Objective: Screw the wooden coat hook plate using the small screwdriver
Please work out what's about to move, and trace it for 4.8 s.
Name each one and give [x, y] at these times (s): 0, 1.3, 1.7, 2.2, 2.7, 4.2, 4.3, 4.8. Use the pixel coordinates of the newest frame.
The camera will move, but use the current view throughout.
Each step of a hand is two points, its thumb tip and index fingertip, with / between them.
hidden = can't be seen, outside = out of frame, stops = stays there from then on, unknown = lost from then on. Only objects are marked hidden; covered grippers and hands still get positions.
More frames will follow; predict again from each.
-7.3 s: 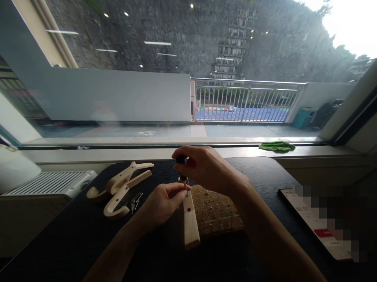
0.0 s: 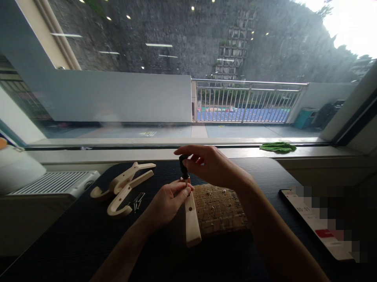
right hand: [188, 163]/[176, 156] [191, 162]/[182, 157] [186, 166]/[181, 157] [186, 164]/[180, 160] [188, 163]/[178, 158] [186, 163]/[180, 159] [185, 163]/[181, 159] [184, 165]/[183, 159]

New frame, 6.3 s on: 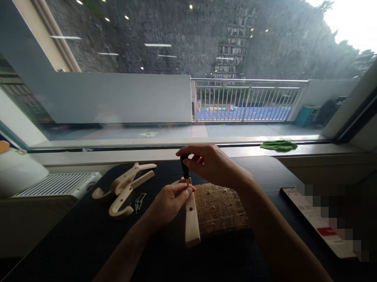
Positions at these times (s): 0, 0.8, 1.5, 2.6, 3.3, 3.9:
wooden coat hook: [191, 216] [190, 217] [184, 214] hidden [185, 215] [188, 216]
right hand: [189, 162]/[178, 158] [193, 163]/[178, 158] [195, 160]/[184, 156] stops

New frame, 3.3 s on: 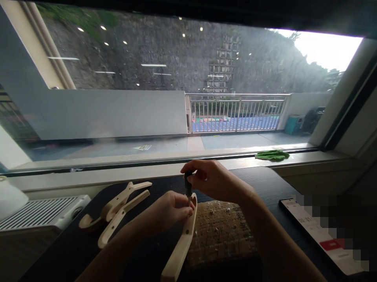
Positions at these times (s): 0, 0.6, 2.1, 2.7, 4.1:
wooden coat hook: [185, 240] [188, 240] [194, 238] stops

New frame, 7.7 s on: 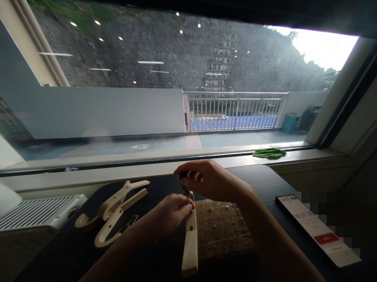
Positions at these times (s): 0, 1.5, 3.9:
right hand: [186, 182]/[176, 176] [186, 182]/[181, 175] [185, 187]/[183, 178]

